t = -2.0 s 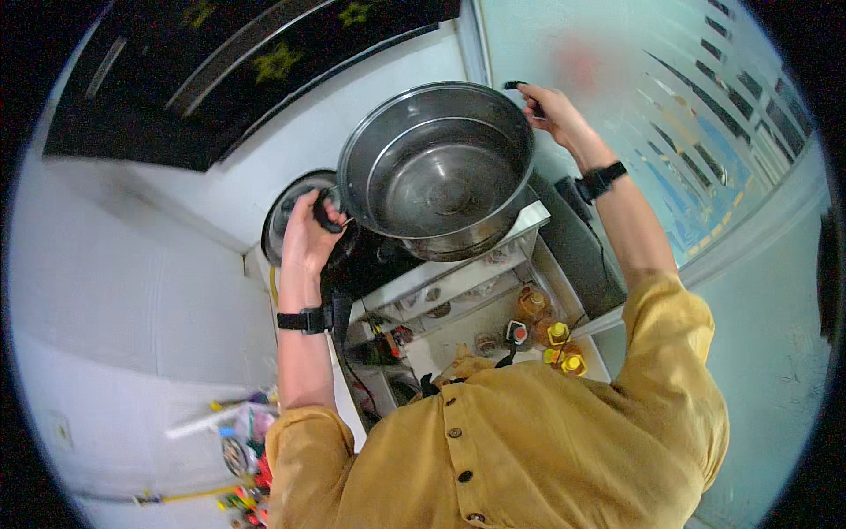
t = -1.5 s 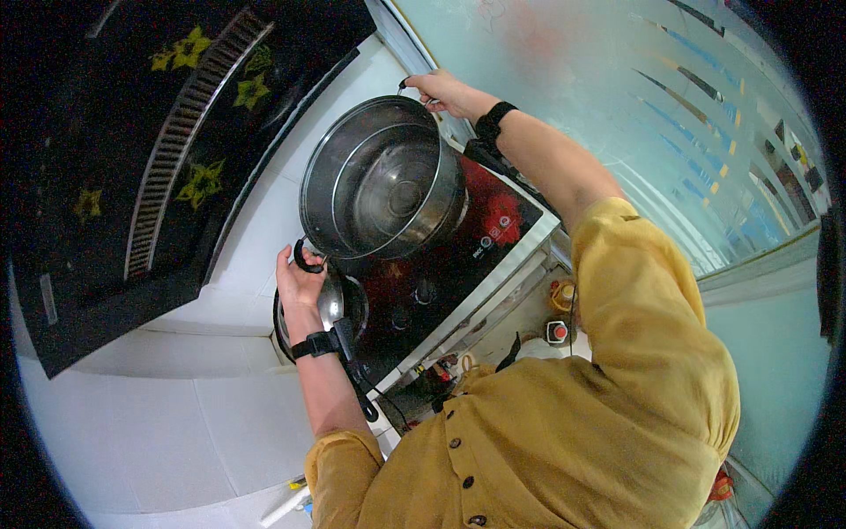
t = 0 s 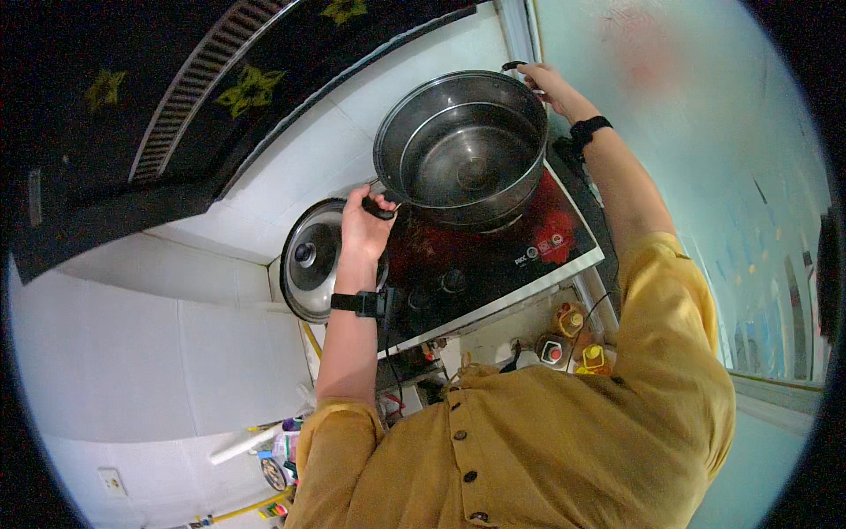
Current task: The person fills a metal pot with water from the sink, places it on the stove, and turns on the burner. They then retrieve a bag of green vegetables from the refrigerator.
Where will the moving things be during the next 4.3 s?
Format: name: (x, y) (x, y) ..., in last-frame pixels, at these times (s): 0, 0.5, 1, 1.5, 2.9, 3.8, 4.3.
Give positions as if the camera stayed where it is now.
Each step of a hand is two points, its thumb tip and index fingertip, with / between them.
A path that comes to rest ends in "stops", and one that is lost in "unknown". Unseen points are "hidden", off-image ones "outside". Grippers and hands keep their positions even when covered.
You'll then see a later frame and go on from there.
left hand: (365, 186)/(370, 192) (278, 262)/(290, 240) (297, 397)/(310, 400) (338, 512)/(348, 510) outside unknown
right hand: (518, 65)/(526, 78) (494, 172)/(491, 175) (396, 404)/(411, 409) (368, 497)/(386, 496) outside unknown

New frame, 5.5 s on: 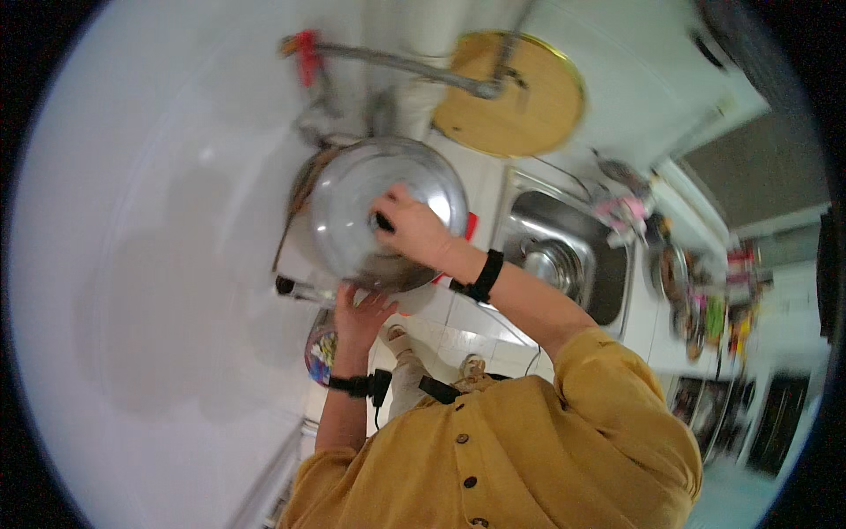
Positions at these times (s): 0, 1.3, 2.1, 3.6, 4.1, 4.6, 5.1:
domed steel pot lid with black knob: (387, 214) (681, 429) (722, 454) (747, 443) stops
left hand: (341, 286)/(362, 280) (663, 391)/(660, 399) (720, 424)/(717, 426) (744, 437)/(747, 433) (742, 437)/(745, 434) (751, 418)/(753, 415) (736, 422)/(737, 420)
right hand: (384, 232)/(378, 211) (681, 447)/(690, 447) (719, 460)/(721, 462) (749, 445)/(749, 448) (747, 444)/(747, 446) (751, 442)/(748, 442) (725, 422)/(720, 426)

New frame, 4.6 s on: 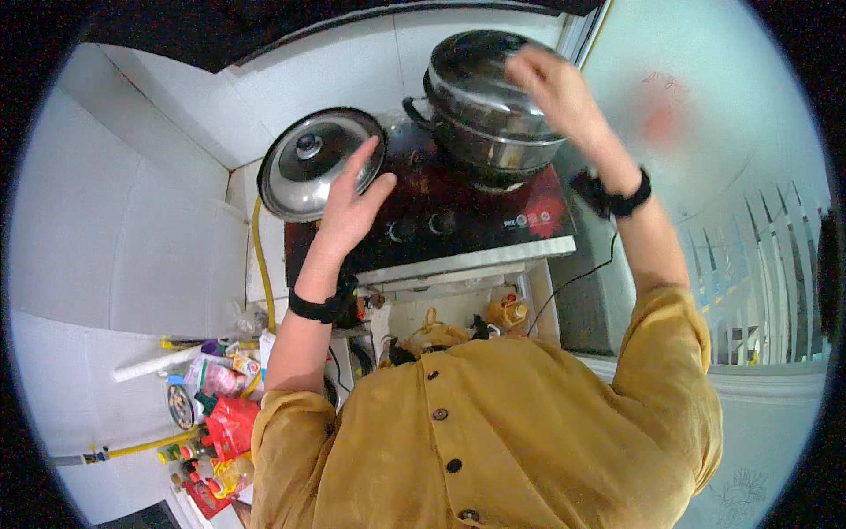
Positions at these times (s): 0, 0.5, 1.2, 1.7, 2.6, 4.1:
black stove knob: (442, 222) (443, 222) (449, 222) (462, 218) (472, 203) (467, 209)
left hand: (391, 178)/(374, 141) (434, 270)/(423, 236) (429, 276)/(419, 249) (450, 275)/(438, 253) (446, 260)/(440, 253) (444, 260)/(438, 254)
right hand: (516, 77)/(516, 81) (440, 213)/(457, 223) (459, 220)/(469, 219) (467, 212)/(481, 209) (470, 201)/(484, 193) (470, 204)/(477, 194)

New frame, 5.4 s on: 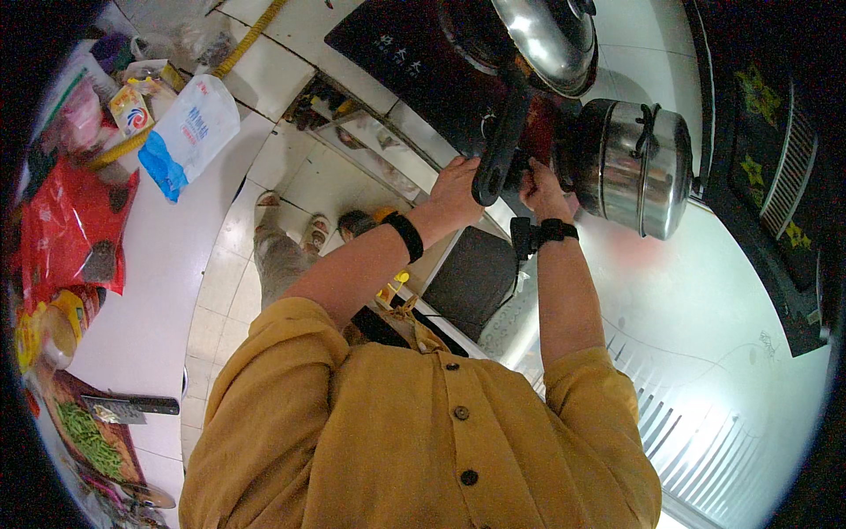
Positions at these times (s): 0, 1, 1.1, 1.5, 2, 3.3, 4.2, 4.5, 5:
right hand: (531, 156)/(530, 166) (519, 185)/(532, 164) (519, 185)/(530, 165) (520, 161)/(529, 161) (523, 161)/(528, 164) (505, 124)/(516, 133) (526, 161)/(527, 172) (532, 160)/(532, 172) (521, 163)/(529, 167)

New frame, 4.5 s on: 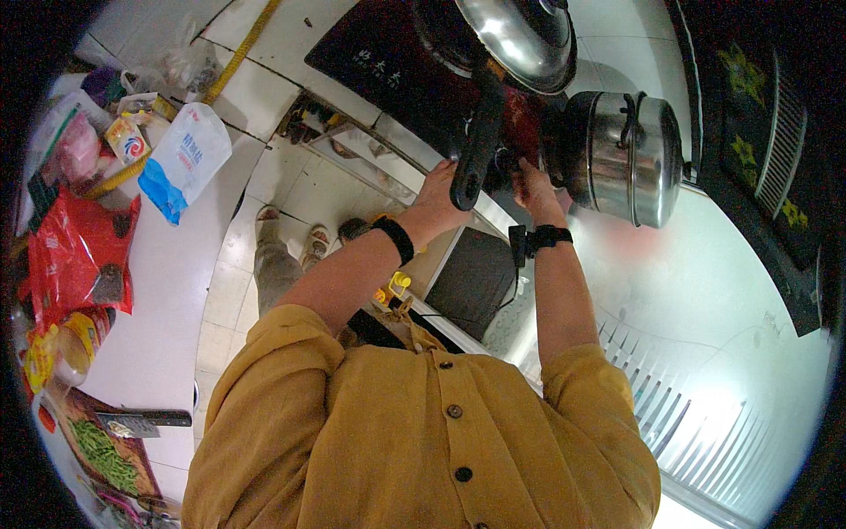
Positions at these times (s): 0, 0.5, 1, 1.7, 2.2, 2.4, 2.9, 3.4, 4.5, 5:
right hand: (520, 158)/(521, 170) (510, 162)/(519, 165) (511, 161)/(519, 165) (518, 161)/(526, 160) (523, 178)/(524, 157) (528, 178)/(529, 159) (524, 175)/(527, 159) (523, 172)/(528, 157) (500, 143)/(507, 140) (507, 145)/(506, 132)

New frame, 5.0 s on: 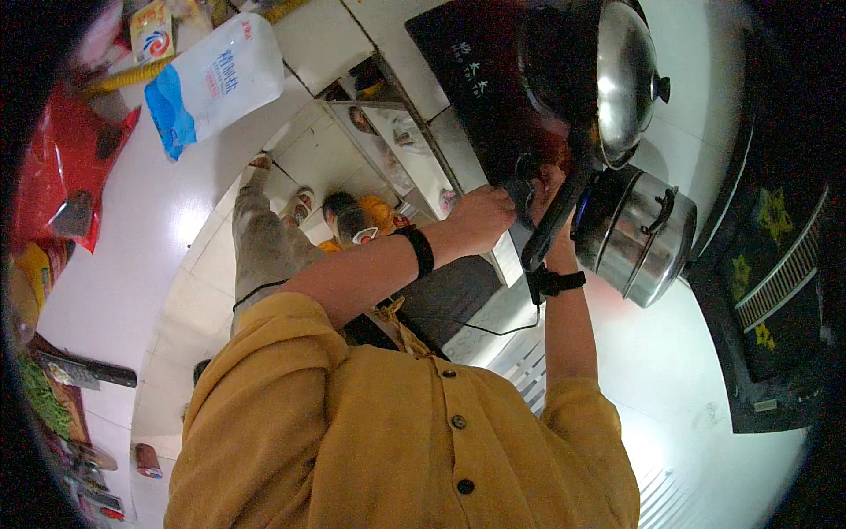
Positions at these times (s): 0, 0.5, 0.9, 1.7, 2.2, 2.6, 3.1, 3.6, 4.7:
left hand: (495, 225)/(499, 221) (498, 223)/(503, 219) (502, 227)/(505, 218) (479, 215)/(489, 198) (482, 217)/(487, 204) (480, 218)/(484, 204) (479, 216)/(483, 204) (474, 210)/(479, 200) (472, 215)/(478, 203)
right hand: (539, 185)/(543, 173) (541, 178)/(542, 165) (544, 179)/(547, 165) (545, 180)/(551, 173) (550, 182)/(554, 178) (549, 180)/(553, 177) (559, 217)/(556, 215) (549, 228)/(553, 225) (552, 211)/(561, 201)

